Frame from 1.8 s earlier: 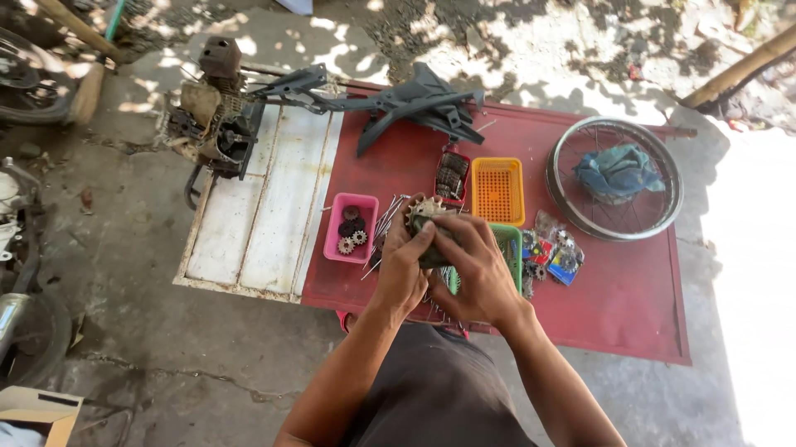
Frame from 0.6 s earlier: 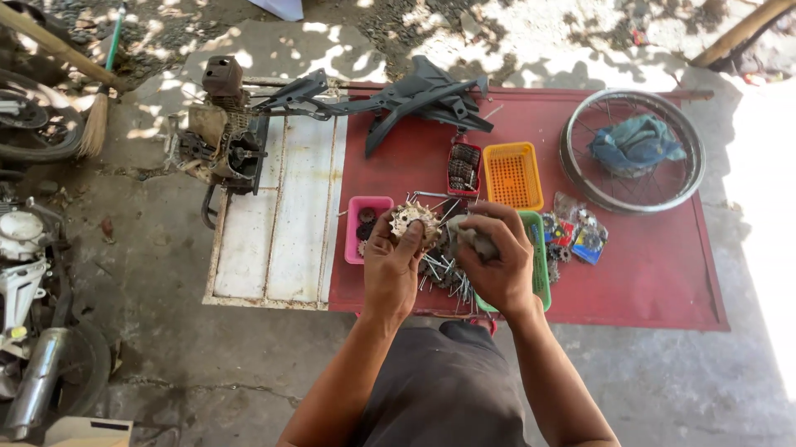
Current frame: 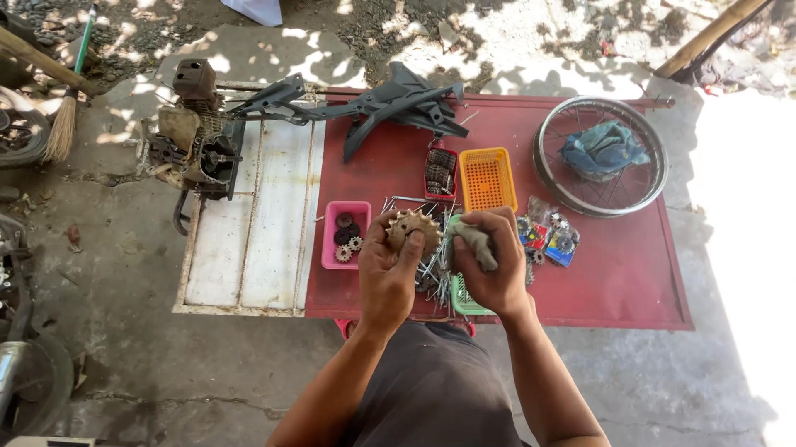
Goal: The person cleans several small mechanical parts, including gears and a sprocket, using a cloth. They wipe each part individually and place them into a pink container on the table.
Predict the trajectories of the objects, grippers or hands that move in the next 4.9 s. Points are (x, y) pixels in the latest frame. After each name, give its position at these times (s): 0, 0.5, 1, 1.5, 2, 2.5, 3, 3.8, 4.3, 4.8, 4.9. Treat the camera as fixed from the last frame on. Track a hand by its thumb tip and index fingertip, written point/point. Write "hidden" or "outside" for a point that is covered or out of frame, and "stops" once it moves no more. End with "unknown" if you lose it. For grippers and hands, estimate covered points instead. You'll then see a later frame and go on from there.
grey-green cloth: (470, 242) (506, 245) (465, 259) (451, 258) (512, 237) (529, 251) (464, 264) (494, 273) (533, 264) (483, 261) (470, 267)
tan rusty sprocket: (412, 233) (461, 239) (412, 245) (398, 242) (451, 241) (472, 249) (399, 234) (440, 244) (467, 244) (408, 232) (400, 236)
left hand: (419, 233)/(414, 211) (495, 248)/(496, 235) (441, 267)/(442, 252) (431, 264)/(430, 251) (455, 234)/(453, 210) (478, 236)/(472, 226) (401, 217)/(403, 202) (449, 224)/(435, 218) (459, 227)/(468, 218) (410, 214)/(410, 207) (405, 216)/(402, 211)
right hand: (455, 233)/(464, 221) (486, 258)/(509, 237) (448, 269)/(453, 246) (426, 262)/(424, 246) (499, 239)/(500, 221) (506, 251)/(509, 237) (442, 254)/(448, 244) (472, 264)/(483, 253) (510, 257)/(516, 247) (467, 252)/(472, 244) (451, 256)/(457, 249)

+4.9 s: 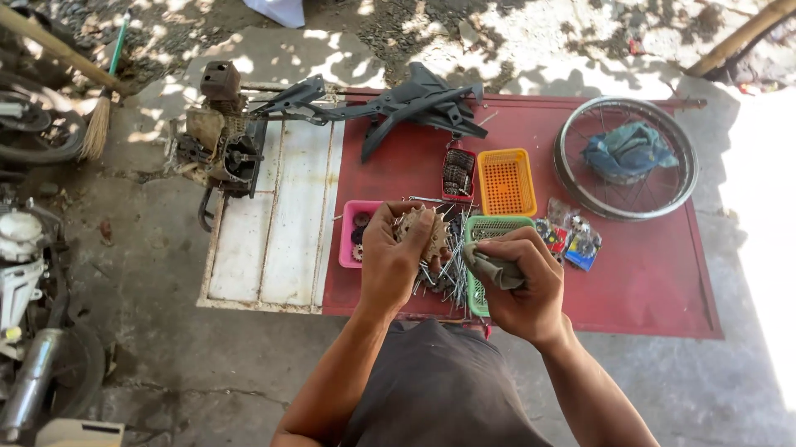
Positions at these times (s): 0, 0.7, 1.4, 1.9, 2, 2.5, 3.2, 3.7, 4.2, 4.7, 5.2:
grey-green cloth: (493, 267) (493, 275) (561, 266) (489, 267) (486, 270) (447, 269) (542, 259) (538, 252) (461, 268) (480, 255) (428, 263)
tan rusty sprocket: (422, 233) (444, 260) (503, 251) (438, 237) (415, 230) (404, 228) (493, 222) (485, 223) (400, 224) (429, 225) (403, 270)
left hand: (428, 213)/(425, 209) (437, 228)/(452, 225) (477, 232)/(490, 221) (413, 216)/(427, 207) (402, 208)/(411, 202) (401, 208)/(406, 210) (474, 211)/(465, 200) (467, 211)/(461, 213) (402, 216)/(390, 221) (423, 216)/(412, 214) (397, 275)/(392, 273)
right hand: (473, 255)/(479, 249) (479, 264)/(479, 256) (544, 257)/(544, 251) (474, 256)/(473, 247) (467, 260)/(471, 251) (445, 258)/(441, 251) (522, 251)/(530, 243) (520, 246)/(520, 236) (451, 260)/(451, 254) (466, 246)/(466, 237) (418, 269)/(421, 256)

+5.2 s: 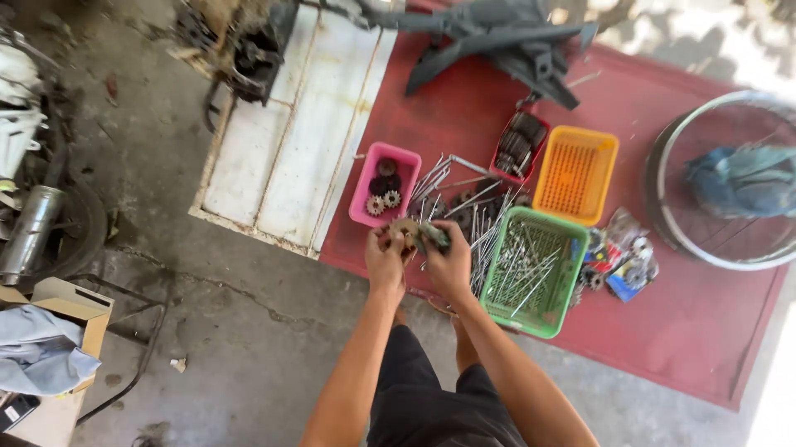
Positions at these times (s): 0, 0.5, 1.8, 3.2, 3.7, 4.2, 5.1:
grey-green cloth: (435, 236) (392, 195) (507, 229) (447, 185) (471, 194) (536, 241) (424, 194)
tan rusty sprocket: (404, 235) (378, 177) (365, 183) stops
black sprocket: hidden hidden (446, 186) (426, 197) (448, 195) (451, 203) (406, 200)
left hand: (398, 233)/(393, 228) (378, 202)/(373, 190) (453, 180)/(459, 182) (360, 145)/(457, 142) (378, 147)/(473, 136) (449, 174)/(442, 185) (338, 147)/(438, 140)
right hand: (422, 239)/(429, 225) (383, 197)/(386, 187) (504, 225)/(510, 220) (453, 193)/(449, 162) (481, 206)/(475, 179) (505, 244)/(512, 228) (431, 208)/(422, 173)

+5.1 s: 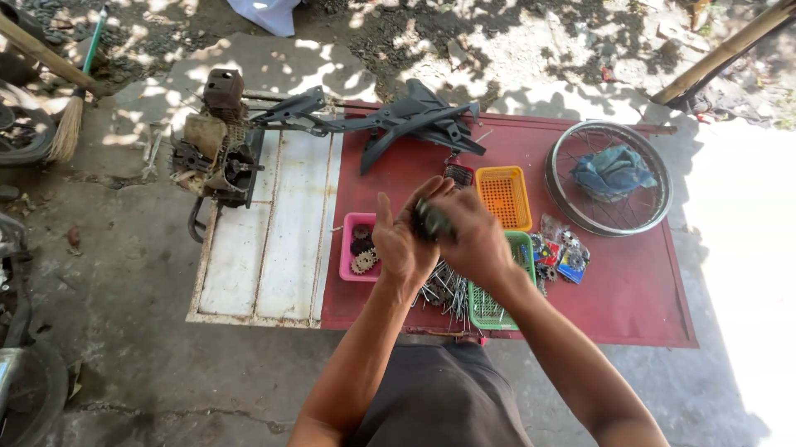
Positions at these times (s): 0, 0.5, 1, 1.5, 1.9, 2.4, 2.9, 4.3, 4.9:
grey-green cloth: (434, 219) (475, 217) (558, 209) (526, 233) (476, 245) (492, 252) (565, 234) (525, 252) (555, 265)
black sprocket: (425, 221) (450, 218) (487, 225) (472, 230) (434, 232) (445, 229) (502, 233) (456, 242) (486, 247)
left hand: (373, 196)/(438, 177) (407, 193)/(459, 176) (489, 216)/(482, 205) (474, 211)/(477, 210) (430, 209)/(438, 208) (450, 209)/(452, 211) (512, 215)/(512, 212) (468, 230)/(471, 216) (476, 223)/(490, 224)
right hand: (440, 228)/(430, 203) (477, 221)/(466, 201) (544, 214)/(546, 197) (515, 225)/(512, 218) (468, 234)/(462, 225) (486, 235)/(479, 229) (555, 236)/(548, 229) (503, 250)/(511, 238) (536, 250)/(540, 250)

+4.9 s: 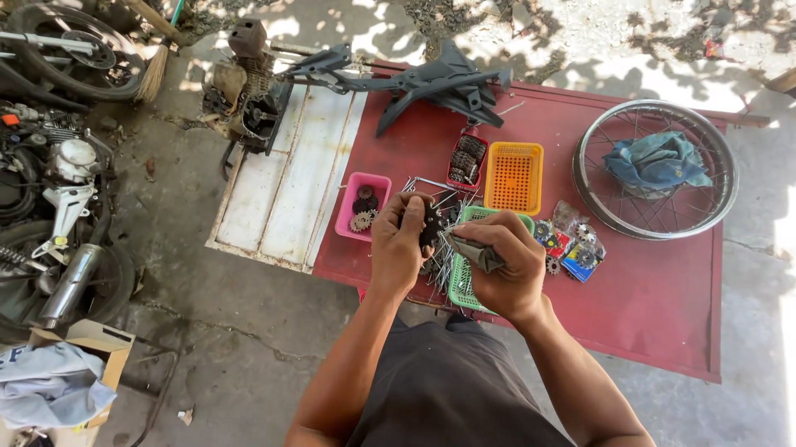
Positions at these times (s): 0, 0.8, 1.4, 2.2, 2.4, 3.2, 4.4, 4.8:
grey-green cloth: (474, 251) (377, 240) (443, 245) (419, 228) (399, 238) (448, 249) (373, 238) (397, 250)
black sprocket: (423, 223) (363, 209) (405, 207) (375, 200) (357, 199) (403, 212) (345, 193) (334, 187)
left hand: (414, 198)/(432, 201) (365, 188)/(376, 196) (392, 182)/(415, 192) (361, 174)/(377, 183) (345, 173)/(366, 175) (402, 189)/(404, 188) (341, 177)/(345, 169) (329, 170)/(345, 167)
right hand: (459, 232)/(456, 232) (375, 219)/(365, 218) (433, 222)/(426, 222) (417, 220)/(407, 212) (392, 221)/(389, 217) (425, 231)/(435, 228) (355, 214)/(365, 217) (381, 229)/(387, 232)

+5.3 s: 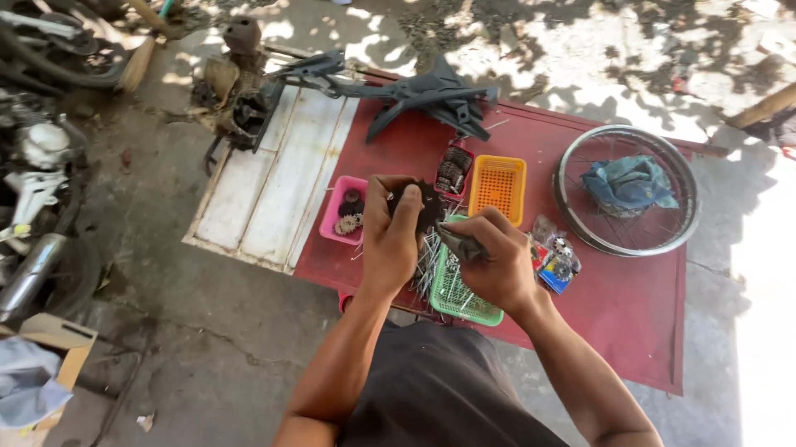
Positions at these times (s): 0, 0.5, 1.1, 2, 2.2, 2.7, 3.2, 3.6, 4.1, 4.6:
grey-green cloth: (459, 243) (428, 239) (382, 231) (468, 239) (456, 228) (398, 226) (393, 238) (455, 234) (472, 238) (384, 226)
black sprocket: (418, 206) (388, 198) (362, 188) (417, 205) (413, 197) (368, 185) (361, 181) (395, 193) (415, 206) (327, 170)
left hand: (404, 188)/(414, 183) (370, 179)/(387, 166) (348, 169)/(365, 156) (407, 191)/(409, 178) (399, 185)/(404, 173) (361, 169)/(365, 160) (357, 168)/(371, 155) (374, 180)/(393, 181) (398, 194)/(404, 173) (311, 160)/(329, 140)
right hand: (452, 231)/(449, 226) (417, 220)/(417, 218) (369, 207)/(377, 208) (446, 222)/(452, 220) (448, 217)/(443, 210) (379, 201)/(383, 200) (378, 213)/(384, 220) (450, 229)/(445, 217) (450, 219)/(456, 217) (372, 211)/(372, 207)

